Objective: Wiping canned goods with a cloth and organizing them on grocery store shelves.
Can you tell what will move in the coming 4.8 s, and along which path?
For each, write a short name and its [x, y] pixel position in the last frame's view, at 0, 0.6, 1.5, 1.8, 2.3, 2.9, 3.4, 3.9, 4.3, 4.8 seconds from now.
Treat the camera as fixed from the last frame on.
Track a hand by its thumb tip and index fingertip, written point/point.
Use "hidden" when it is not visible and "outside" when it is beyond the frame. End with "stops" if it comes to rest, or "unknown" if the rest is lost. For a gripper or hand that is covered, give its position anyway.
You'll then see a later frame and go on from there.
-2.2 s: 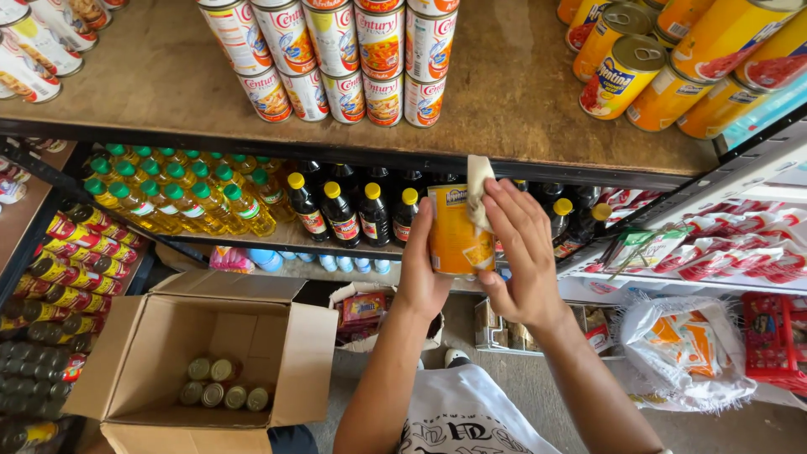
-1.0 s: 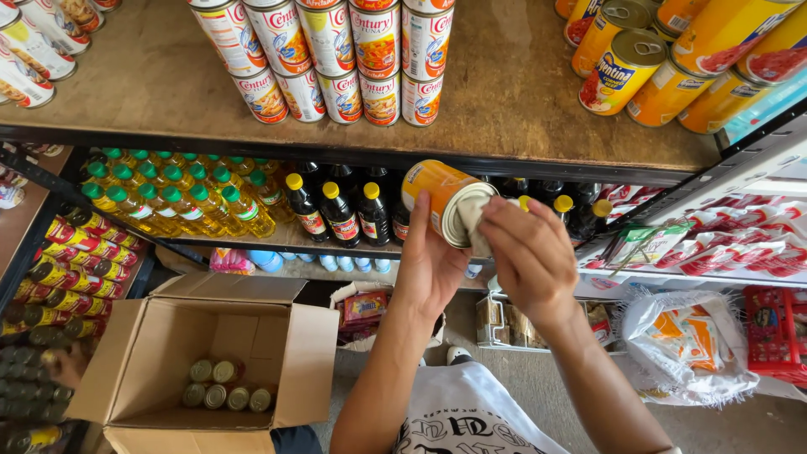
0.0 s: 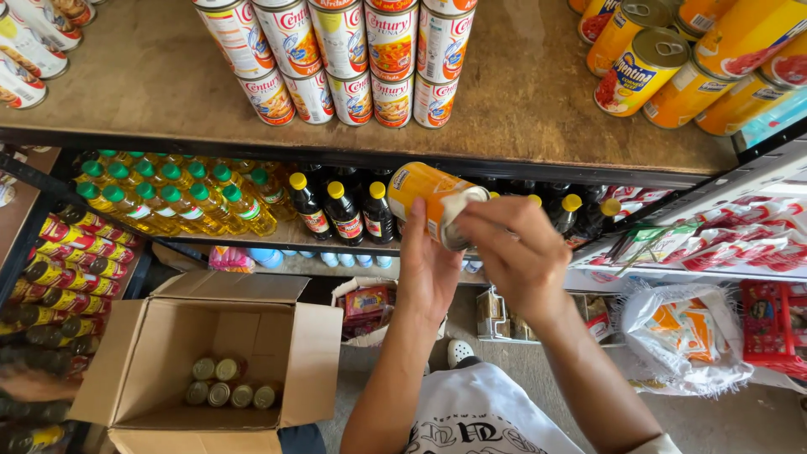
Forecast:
white wiping cloth: [459, 206] [465, 207] [630, 130] [622, 112] [618, 103] [620, 101] [617, 98] [576, 141] [446, 234] [302, 319]
yellow Argentina can: [431, 202] [445, 197] [532, 129] [558, 36] outside outside outside outside hidden hidden
left hand: [415, 202]/[438, 188] [429, 198]/[451, 184] [577, 125]/[529, 95] [634, 35]/outside outside outside outside [575, 106]/[570, 86] [455, 240]/[430, 214] [305, 329]/[284, 320]
right hand: [471, 220]/[459, 219] [479, 221]/[470, 219] [628, 148]/[630, 138] [622, 127]/[623, 118] [621, 121]/[620, 107] [619, 116]/[620, 101] [619, 114]/[619, 100] [588, 147]/[599, 113] [455, 233]/[437, 217] [305, 327]/[290, 310]

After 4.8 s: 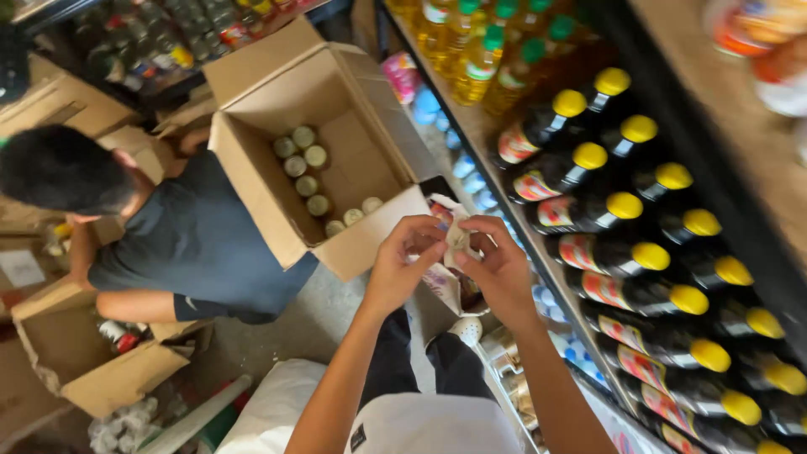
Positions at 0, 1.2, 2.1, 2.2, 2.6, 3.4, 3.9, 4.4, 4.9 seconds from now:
white wiping cloth: [456, 242] [411, 211] [496, 220] [511, 236] [645, 376] outside outside outside outside
yellow Argentina can: hidden hidden [440, 217] [464, 233] [627, 343] [772, 437] outside outside outside
left hand: [447, 249]/[441, 222] [402, 250]/[415, 249] [413, 200]/[413, 168] [431, 211]/[438, 180] [624, 325]/[622, 279] [781, 428]/[792, 392] outside outside outside
right hand: [454, 253]/[460, 226] [405, 221]/[410, 204] [489, 241]/[496, 227] [511, 256]/[509, 250] [598, 426]/[633, 391] outside outside outside outside

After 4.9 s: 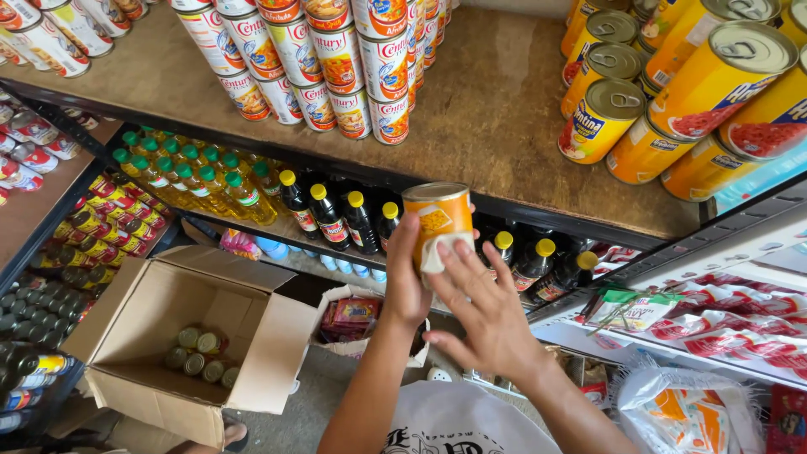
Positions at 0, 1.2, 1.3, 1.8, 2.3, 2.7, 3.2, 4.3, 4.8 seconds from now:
white wiping cloth: [444, 251] [469, 236] [459, 264] [451, 264] [457, 249] [458, 259] [454, 250] [486, 216] [487, 234]
yellow Argentina can: [439, 227] [446, 236] [439, 229] [448, 225] [445, 235] [444, 230] [432, 236] [461, 252] [462, 266]
left hand: [409, 219]/[452, 201] [431, 229]/[442, 201] [423, 222]/[426, 195] [413, 211]/[454, 195] [406, 218]/[454, 200] [431, 234]/[424, 210] [414, 230]/[435, 212] [435, 228]/[462, 220] [460, 263]/[470, 220]
right hand: [421, 335]/[427, 269] [446, 329]/[453, 255] [440, 352]/[444, 283] [438, 340]/[436, 284] [442, 332]/[442, 267] [443, 342]/[444, 273] [444, 334]/[441, 267] [474, 301]/[473, 229] [470, 327]/[471, 251]

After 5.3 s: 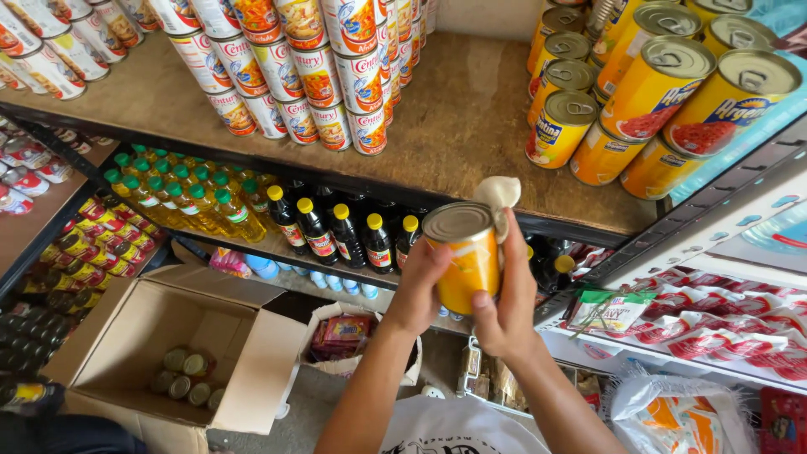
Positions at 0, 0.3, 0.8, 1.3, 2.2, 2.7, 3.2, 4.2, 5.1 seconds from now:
white wiping cloth: [498, 195] [470, 250] [460, 248] [456, 259] [475, 231] [471, 236] [466, 235] [455, 245] [475, 233]
yellow Argentina can: [463, 256] [434, 238] [440, 236] [442, 235] [451, 245] [461, 254] [457, 249] [449, 240] [438, 232]
left hand: [448, 248]/[463, 220] [398, 209]/[428, 206] [403, 201]/[443, 199] [418, 216]/[431, 211] [483, 260]/[455, 207] [480, 260]/[463, 216] [477, 252]/[458, 209] [473, 247]/[449, 202] [422, 217]/[444, 211]
right hand: [478, 298]/[506, 217] [442, 335]/[464, 267] [448, 319]/[451, 264] [450, 321]/[449, 279] [490, 266]/[476, 241] [492, 244]/[476, 242] [484, 244]/[471, 245] [475, 254]/[461, 257] [477, 245]/[479, 242]

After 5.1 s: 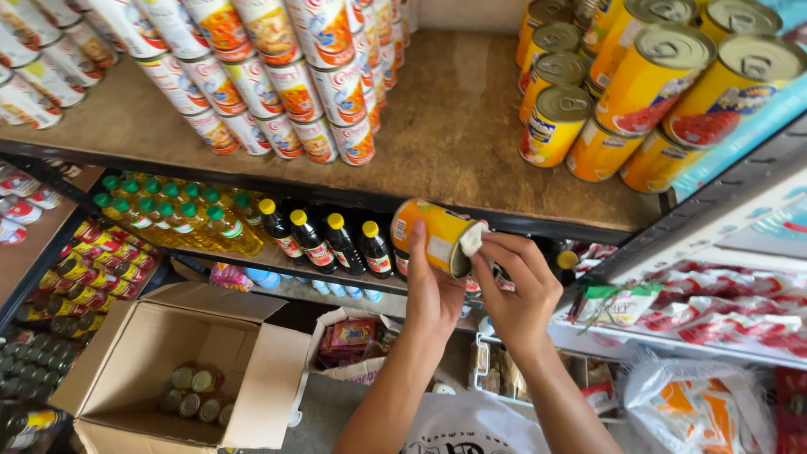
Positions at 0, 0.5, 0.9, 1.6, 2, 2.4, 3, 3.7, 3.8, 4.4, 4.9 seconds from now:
white wiping cloth: [473, 238] [463, 247] [483, 215] [468, 219] [461, 236] [460, 227] [435, 251] [454, 226] [468, 220] [498, 164] [488, 158]
yellow Argentina can: [435, 236] [437, 225] [435, 227] [436, 224] [423, 223] [422, 222] [427, 219] [434, 213] [438, 209] [505, 50] outside
left hand: [418, 222]/[441, 213] [404, 208]/[442, 204] [403, 209]/[433, 204] [408, 204]/[441, 199] [388, 204]/[426, 201] [390, 205]/[425, 200] [390, 202]/[440, 200] [404, 192]/[442, 192] [415, 186]/[447, 188] [509, 81]/[467, 30] outside
right hand: [475, 251]/[477, 248] [470, 260]/[466, 258] [485, 229]/[485, 227] [474, 234]/[472, 230] [465, 248]/[463, 246] [465, 238]/[463, 236] [445, 259]/[442, 261] [455, 239]/[456, 238] [470, 229]/[470, 228] [503, 176]/[505, 171] [493, 179]/[494, 167]

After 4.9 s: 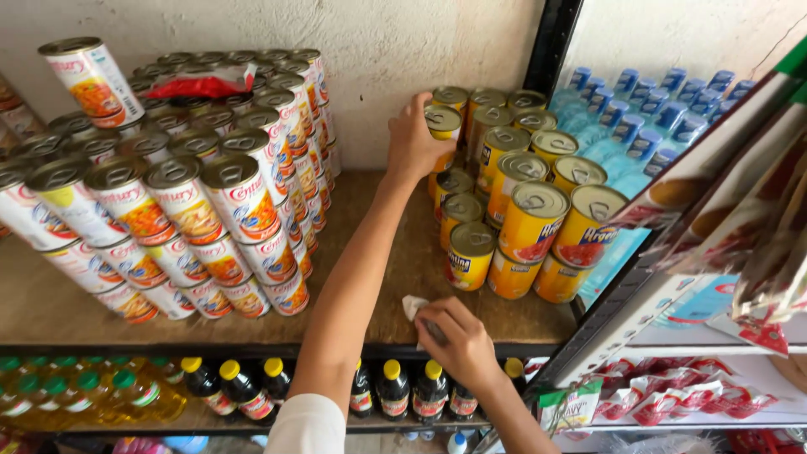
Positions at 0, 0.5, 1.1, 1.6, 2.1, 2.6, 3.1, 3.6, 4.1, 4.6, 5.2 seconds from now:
white wiping cloth: [414, 308] [415, 307] [413, 308] [420, 307] [416, 311] [412, 314] [419, 309] [418, 305] [420, 304] [421, 307] [346, 351]
yellow Argentina can: [440, 136] [457, 137] [447, 137] [450, 136] [450, 136] [450, 136] [396, 201] [420, 152] [455, 139] [453, 137] hidden
left hand: [451, 139]/[432, 96] [469, 137]/[449, 109] [455, 152]/[433, 109] [538, 112]/[525, 102] [563, 128]/[527, 88] [502, 71]/[488, 68] [417, 199]/[385, 175] [423, 173]/[408, 134] [463, 146]/[452, 112] [460, 150]/[438, 104] [347, 398]/[329, 355]
right hand: [422, 327]/[421, 316] [420, 322]/[419, 313] [418, 325]/[417, 315] [422, 324]/[422, 313] [425, 323]/[430, 316] [417, 330]/[416, 321] [424, 325]/[423, 315] [423, 321]/[421, 312] [423, 320]/[423, 312] [425, 324]/[425, 316] [356, 353]/[357, 345]

